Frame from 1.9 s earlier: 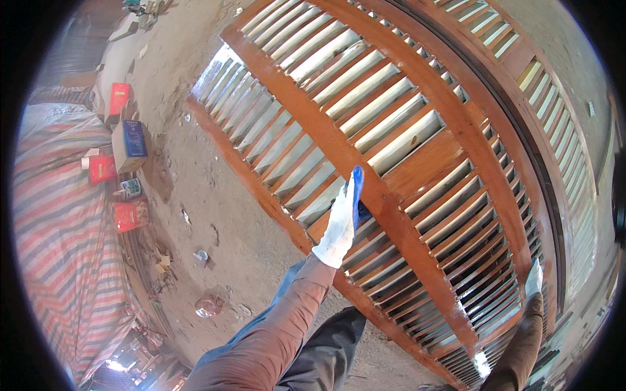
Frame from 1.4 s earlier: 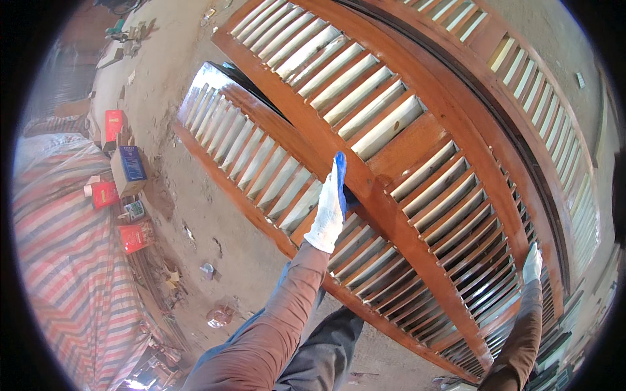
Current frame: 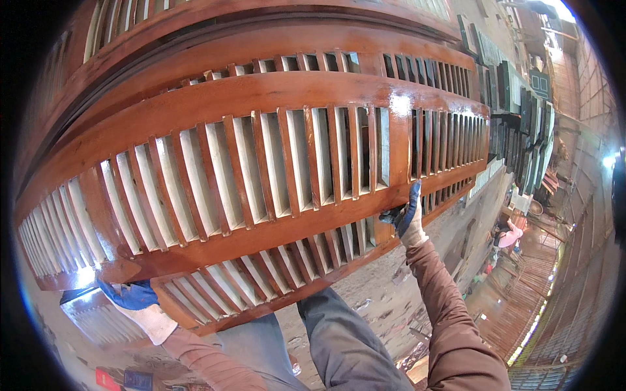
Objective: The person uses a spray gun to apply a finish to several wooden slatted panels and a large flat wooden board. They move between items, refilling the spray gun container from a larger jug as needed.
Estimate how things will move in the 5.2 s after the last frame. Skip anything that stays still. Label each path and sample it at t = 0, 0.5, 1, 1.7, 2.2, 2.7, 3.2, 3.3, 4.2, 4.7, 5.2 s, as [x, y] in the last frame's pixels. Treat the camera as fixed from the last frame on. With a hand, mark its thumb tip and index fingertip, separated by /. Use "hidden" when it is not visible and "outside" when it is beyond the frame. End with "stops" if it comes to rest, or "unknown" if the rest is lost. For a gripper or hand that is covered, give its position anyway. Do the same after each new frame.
glossy reddish-brown louvered shutter: [254, 166] [250, 104] [237, 101] [215, 95] [241, 104] [258, 49] stops
left hand: [114, 278]/[107, 269] [107, 262]/[110, 242] [124, 228]/[98, 227] [93, 211]/[83, 213] [95, 214]/[87, 214] [228, 331]/[203, 317] [291, 374]/[283, 377] [343, 370]/[336, 370] [484, 258]/[480, 252] [501, 258]/[498, 259] [510, 229]/[508, 229]
right hand: [418, 183]/[392, 183] [415, 120]/[398, 138] [409, 93]/[414, 91] [408, 101]/[412, 100] [404, 237]/[425, 218] outside [348, 380]/[344, 378] [383, 364]/[377, 361] [422, 350]/[420, 351] [465, 305]/[464, 305] [482, 278]/[479, 279]

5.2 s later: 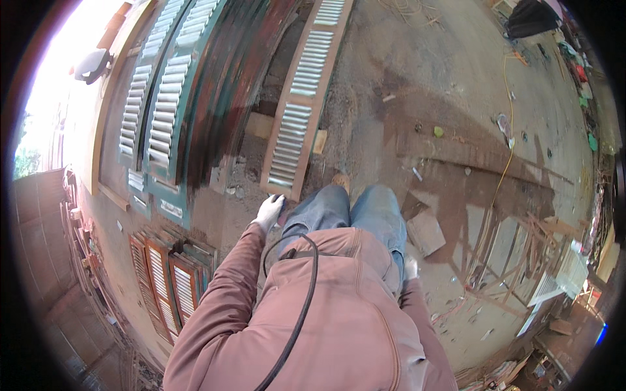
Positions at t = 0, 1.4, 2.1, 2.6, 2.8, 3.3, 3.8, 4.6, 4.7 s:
matte pinkish-brown louvered shutter: [311, 66] [311, 66] [311, 66] [311, 66] [311, 66] [311, 66] [324, 69] [348, 66] [351, 56]
left hand: [288, 194]/[290, 197] outside/[334, 4] [361, 27]/[366, 36] [380, 81]/[382, 80] [399, 77]/[406, 79] [368, 66]/[372, 66] [328, 110]/[329, 107] [355, 115]/[354, 106] [363, 109]/[361, 98]
right hand: [402, 255]/[403, 258] [434, 9]/[433, 14] outside outside outside outside [305, 35]/[298, 37] [324, 24]/[324, 22] [327, 14]/[326, 13]

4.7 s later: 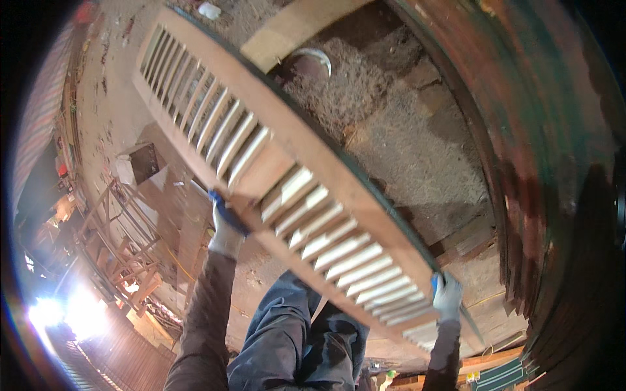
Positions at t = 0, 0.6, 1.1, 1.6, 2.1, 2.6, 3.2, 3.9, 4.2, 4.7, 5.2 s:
matte pinkish-brown louvered shutter: [328, 239] outside outside outside outside hidden hidden hidden hidden hidden hidden
spray gun with paint cup: [426, 321] [426, 321] [426, 321] [426, 321] [426, 321] [426, 321] [426, 321] [426, 321] [426, 321] [426, 321] [356, 327]
orange air hose: [391, 323] [391, 323] [391, 323] [391, 323] [391, 323] [391, 323] [391, 323] [391, 323] [391, 323] [391, 323] [329, 330]
left hand: [209, 192]/[231, 202] [157, 285]/[180, 278] [69, 260]/[107, 234] unknown
right hand: [435, 278]/[443, 274] outside unknown

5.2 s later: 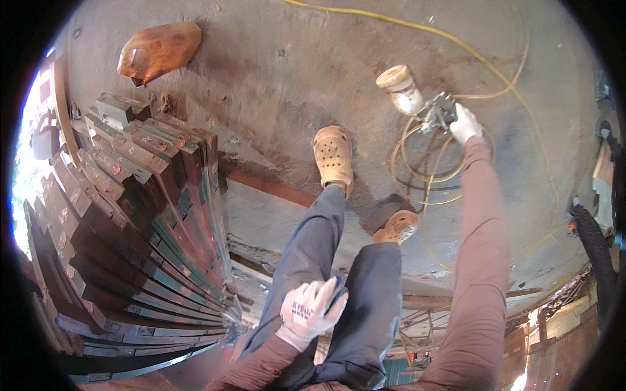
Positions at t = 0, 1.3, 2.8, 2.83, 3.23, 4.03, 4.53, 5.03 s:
spray gun with paint cup: [421, 103] outside [100, 336] [92, 332] [143, 353] [182, 348] [184, 342] [182, 338]
orange air hose: [430, 161] hidden [131, 352] [125, 346] [163, 351] [196, 338] [206, 334] [205, 331]
left hand: [341, 295]/[335, 281] outside [397, 365]/[398, 362] [416, 365]/[417, 366] [406, 353]/[405, 353] [300, 363]/[301, 357] [324, 352]/[322, 349] [263, 347]/[263, 342]
right hand: [454, 121]/[457, 103] outside [118, 352]/[117, 350] [117, 348]/[116, 346] [156, 364]/[155, 359] [188, 352]/[188, 350] [194, 345]/[193, 342] [191, 342]/[190, 338]

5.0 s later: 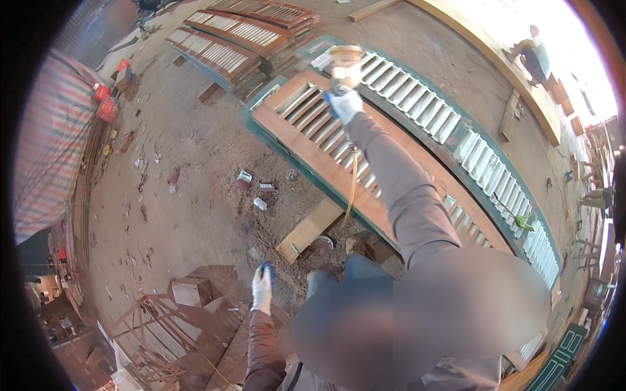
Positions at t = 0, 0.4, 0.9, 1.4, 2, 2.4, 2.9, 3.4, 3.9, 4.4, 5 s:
spray gun with paint cup: [343, 76] [437, 181] [441, 310] [487, 297] [471, 226] [474, 230] [475, 223] stops
green air blow gun: [523, 223] [523, 223] [523, 223] [523, 223] [523, 223] [523, 223] [521, 278] [463, 356] outside outside outside
orange air hose: [352, 191] [435, 308] [458, 364] [499, 356] [511, 331] [488, 313] [495, 353] outside outside outside outside
left hand: [265, 269]/[266, 265] [371, 271]/[365, 241] [410, 345]/[441, 337] [473, 315]/[489, 301] [468, 247]/[474, 233] [469, 255]/[477, 229] [514, 298]/[535, 281] [464, 382]/[467, 371] outside outside outside
right hand: [324, 94]/[328, 95] [424, 213]/[424, 202] [417, 342]/[419, 329] [476, 342]/[490, 325] [527, 283]/[526, 283] [515, 225]/[515, 217] [530, 295]/[531, 285] [481, 386]/[495, 373] outside outside outside

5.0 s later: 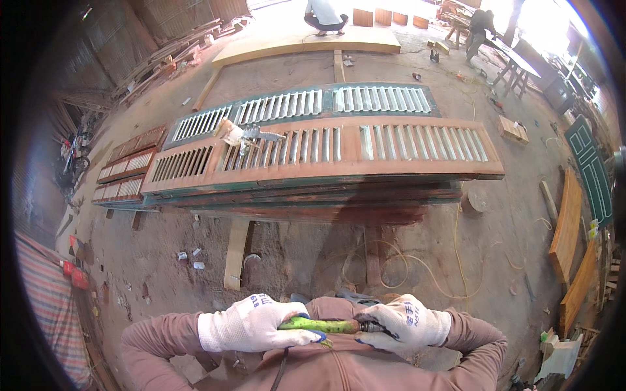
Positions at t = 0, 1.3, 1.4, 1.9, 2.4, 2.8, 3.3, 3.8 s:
green air blow gun: [313, 326] [488, 138] [437, 156] [344, 123] [209, 148] [157, 184] [198, 123] [419, 133]
orange air hose: [401, 266] [450, 283] [417, 263] [407, 216] [285, 203] [228, 226] [235, 192] [395, 249]
left hand: [310, 345]/[303, 328] [279, 267]/[269, 248] [273, 289]/[264, 275] [273, 370]/[276, 372] [260, 356]/[265, 355] [268, 382]/[274, 383] [214, 340]/[219, 342] [223, 291]/[226, 294]
right hand: [362, 344]/[362, 321] [472, 153]/[477, 164] [447, 149]/[453, 161] [335, 142]/[346, 147] [203, 163]/[217, 161] [153, 185]/[167, 184] [190, 129]/[201, 135] [396, 129]/[400, 147]

